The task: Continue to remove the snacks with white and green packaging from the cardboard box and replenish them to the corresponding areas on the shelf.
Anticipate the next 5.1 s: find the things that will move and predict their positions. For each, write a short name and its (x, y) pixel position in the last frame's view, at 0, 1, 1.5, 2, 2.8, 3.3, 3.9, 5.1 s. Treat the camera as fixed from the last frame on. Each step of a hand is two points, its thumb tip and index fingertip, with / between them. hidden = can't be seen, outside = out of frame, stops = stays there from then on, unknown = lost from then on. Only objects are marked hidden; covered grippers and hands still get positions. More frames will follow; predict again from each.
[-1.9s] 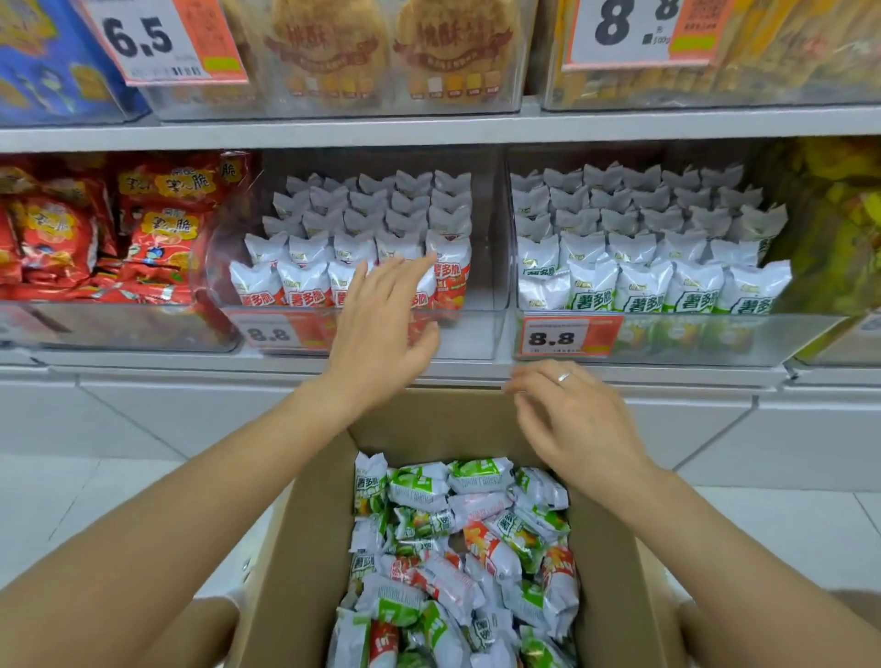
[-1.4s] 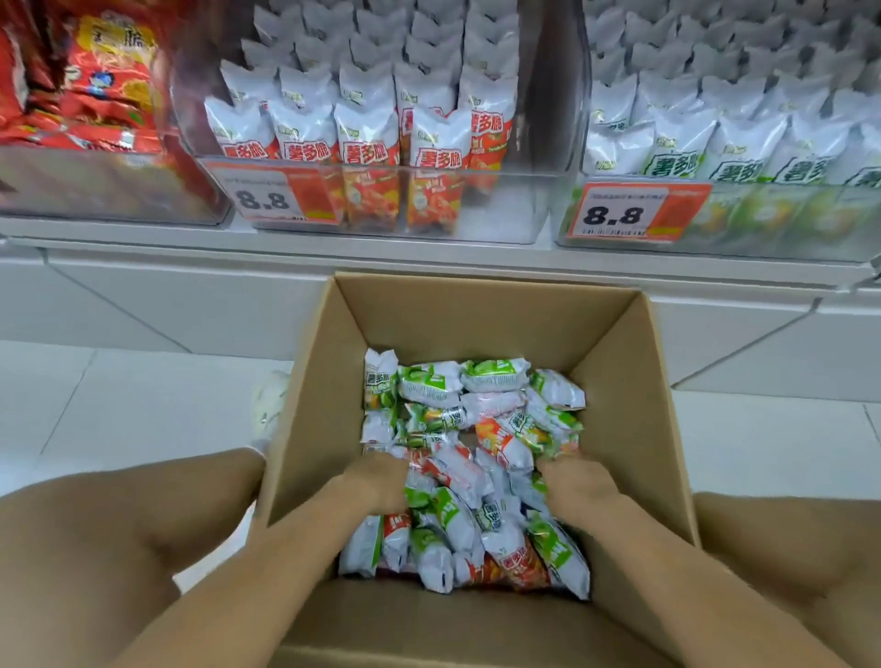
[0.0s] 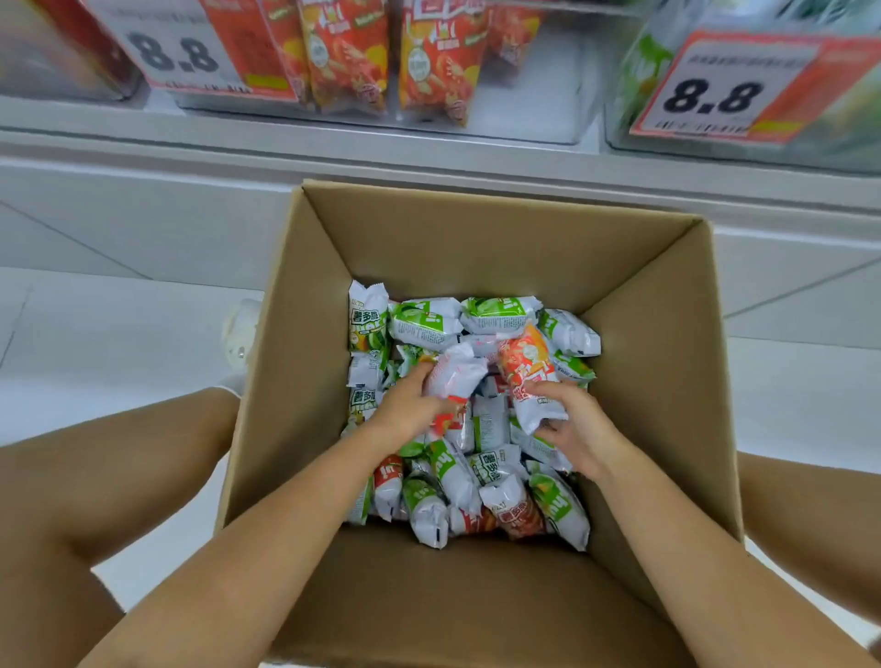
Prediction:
red and white snack packet: (452, 387) (450, 58) outside outside (514, 14) stops
red and white snack packet: (530, 375) (783, 62) outside outside outside outside outside outside
left hand: (453, 399)/(448, 371) (530, 135)/(452, 34) outside outside outside outside outside (436, 395)/(441, 384)
right hand: (521, 388)/(521, 378) (716, 138)/(803, 38) outside outside (703, 23)/outside (715, 100)/(719, 7) (703, 138)/(711, 79) (536, 410)/(522, 380)

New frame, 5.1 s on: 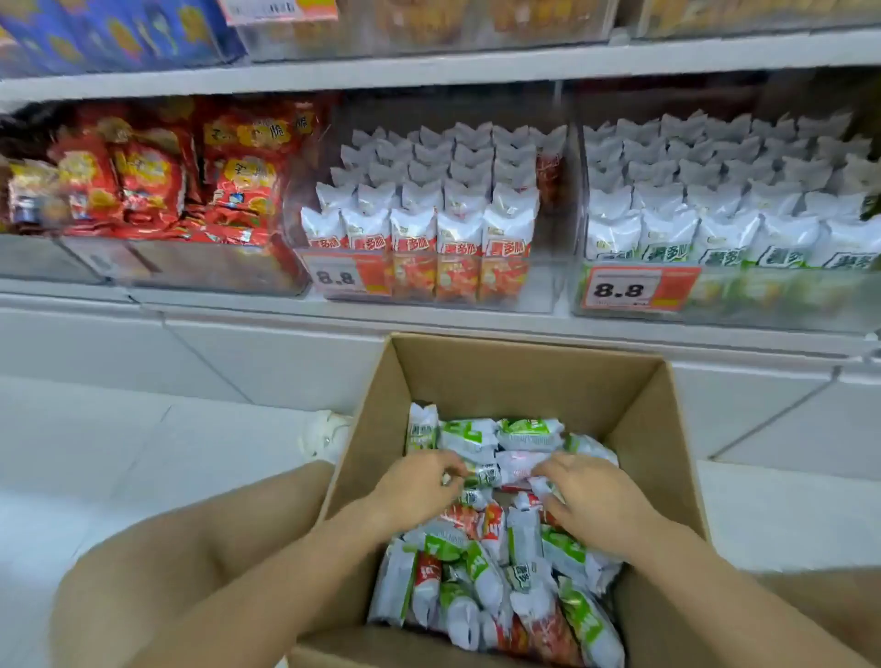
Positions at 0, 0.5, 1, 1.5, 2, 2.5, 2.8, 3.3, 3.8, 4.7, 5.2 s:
green and white snack packet: (485, 576) (485, 576) (485, 576) (444, 556) (447, 495) (474, 475) (469, 481) (427, 462) (459, 443) (617, 390) (869, 172)
green and white snack packet: hidden (523, 577) (523, 577) (483, 569) (519, 480) (546, 466) (538, 475) (518, 463) (535, 452) (697, 396) outside
left hand: (463, 475)/(469, 471) (439, 605)/(458, 579) (456, 602)/(488, 597) (431, 539)/(427, 539) (411, 481)/(423, 479) (445, 485)/(453, 474) (449, 486)/(479, 475) (442, 480)/(448, 442) (460, 474)/(472, 430) (688, 387)/(634, 344) outside/(849, 154)
right hand: (539, 490)/(530, 470) (550, 600)/(536, 563) (521, 644)/(524, 591) (478, 589)/(491, 541) (525, 483)/(509, 446) (524, 495)/(521, 477) (527, 517)/(513, 484) (492, 498)/(518, 448) (520, 455)/(540, 402) (679, 364)/(657, 356) outside

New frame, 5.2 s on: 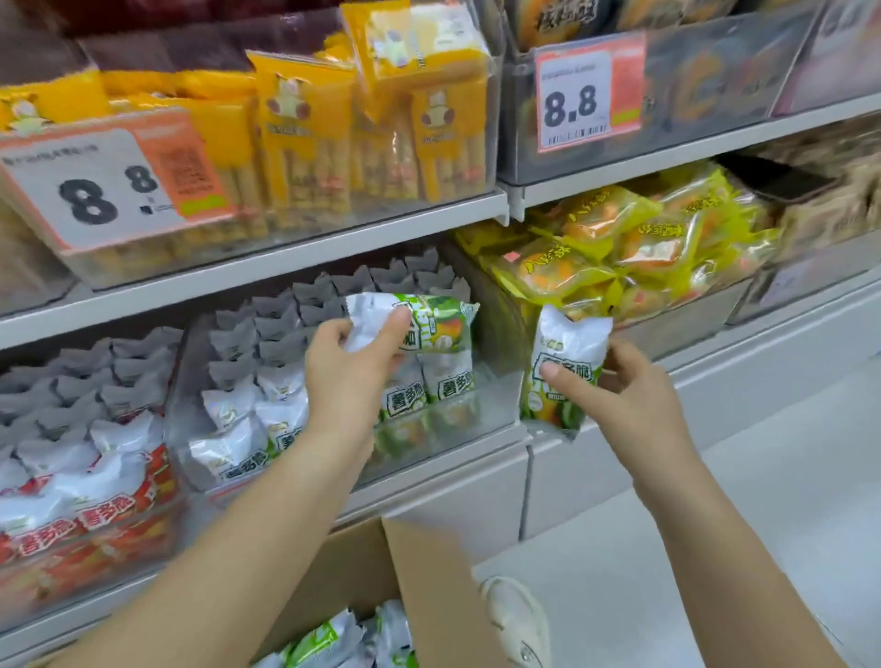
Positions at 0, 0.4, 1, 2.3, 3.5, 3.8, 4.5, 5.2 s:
green and white snack packet: (410, 324) (461, 294) (464, 316) hidden (456, 325) stops
green and white snack packet: (564, 368) (569, 354) (564, 357) (472, 338) (484, 365) stops
left hand: (407, 308)/(382, 319) (478, 284)/(437, 267) (479, 315)/(440, 298) (483, 325)/(463, 319) (370, 391)/(377, 377) outside outside outside
right hand: (535, 369)/(556, 344) (545, 352)/(563, 325) (537, 354)/(557, 331) (496, 400)/(518, 329) (412, 460)/(418, 410) outside outside outside

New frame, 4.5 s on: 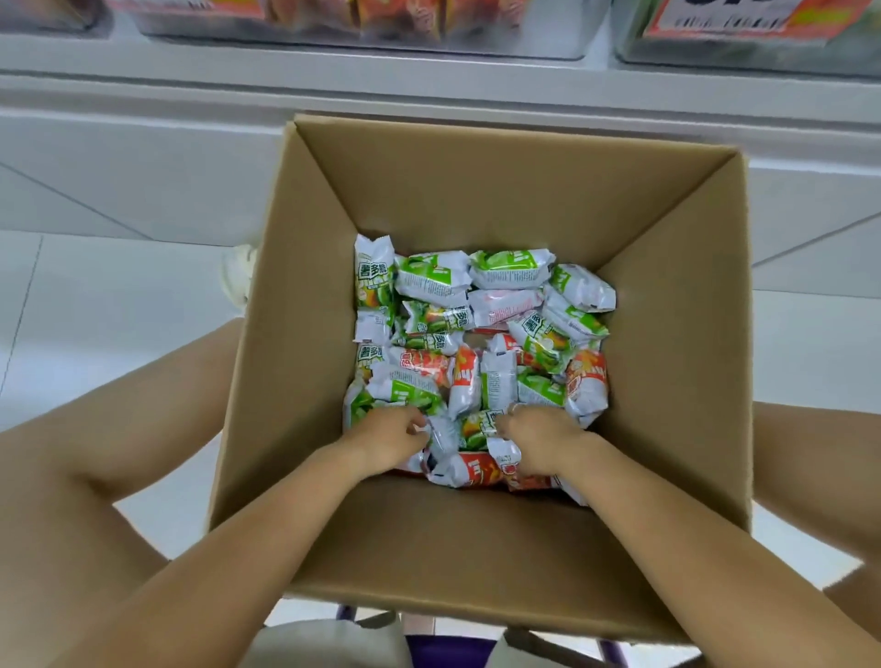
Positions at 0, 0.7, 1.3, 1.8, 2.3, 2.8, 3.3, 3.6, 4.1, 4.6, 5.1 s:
red and white snack packet: (413, 448) (411, 427) (388, 388) (362, 379) hidden outside outside outside outside stops
red and white snack packet: (586, 384) (587, 369) (470, 420) (513, 348) (760, 26) outside outside outside outside outside outside
left hand: (430, 433)/(426, 423) (441, 417)/(436, 405) (392, 337)/(439, 356) (394, 311)/(450, 308) outside outside outside outside outside outside outside
right hand: (517, 457)/(500, 425) (568, 414)/(552, 391) (507, 464)/(440, 448) (483, 357)/(521, 314) (771, 23)/outside outside outside outside unknown

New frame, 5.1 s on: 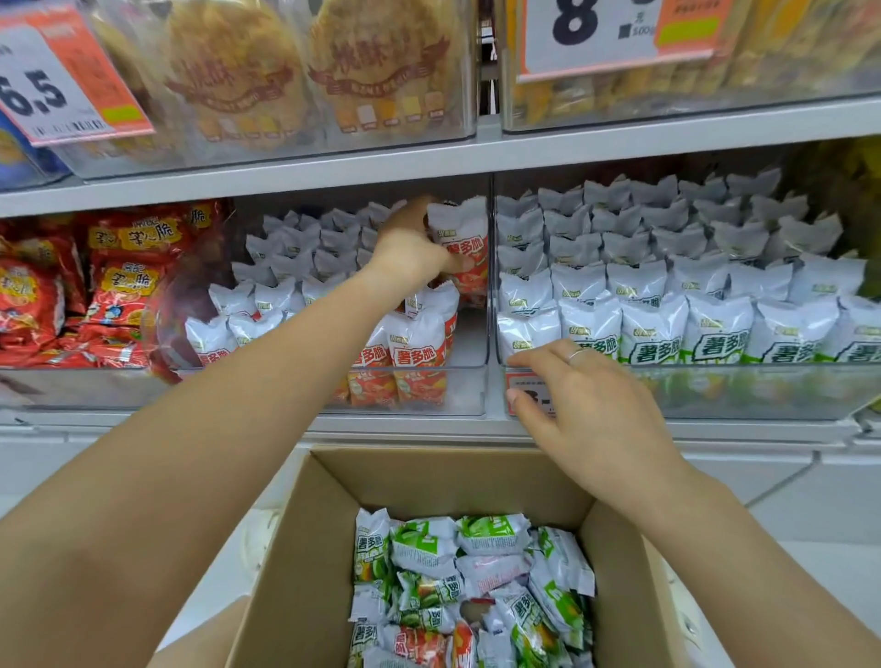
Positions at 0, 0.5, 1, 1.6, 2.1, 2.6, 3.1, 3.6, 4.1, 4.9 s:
red and white snack packet: (461, 248) (465, 262) (469, 295) (464, 302) stops
left hand: (473, 258)/(441, 214) (473, 279)/(450, 225) (466, 258)/(462, 232) (445, 312)/(431, 268) outside outside outside outside outside/(401, 652) outside/(392, 655)
right hand: (509, 384)/(510, 351) (507, 381)/(503, 344) (509, 391)/(501, 348) (514, 443)/(509, 391) outside outside outside outside/(466, 656) outside (440, 655)/(500, 611)

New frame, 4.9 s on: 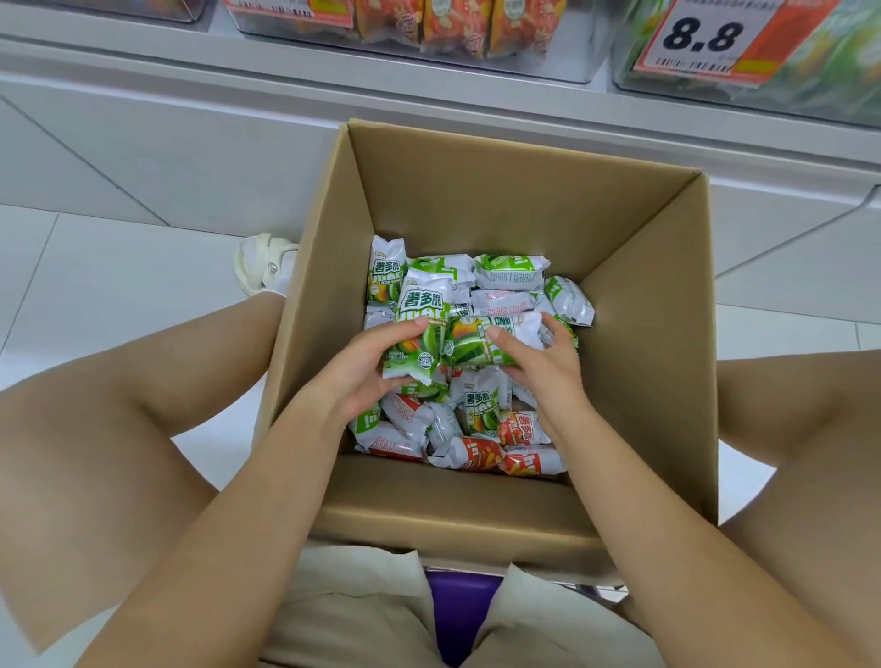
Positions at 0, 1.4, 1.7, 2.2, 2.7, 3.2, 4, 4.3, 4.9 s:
green and white snack packet: (418, 328) outside outside outside outside hidden outside outside outside
green and white snack packet: (496, 337) outside outside outside outside hidden outside outside outside
clear plastic bin of green and white snacks: (750, 58) (750, 58) outside outside (870, 18) outside stops
left hand: (435, 328)/(441, 329) (868, 27)/outside (830, 83)/(803, 1) outside outside/(818, 119) outside outside outside outside
right hand: (492, 328)/(535, 310) outside outside outside outside outside outside outside outside

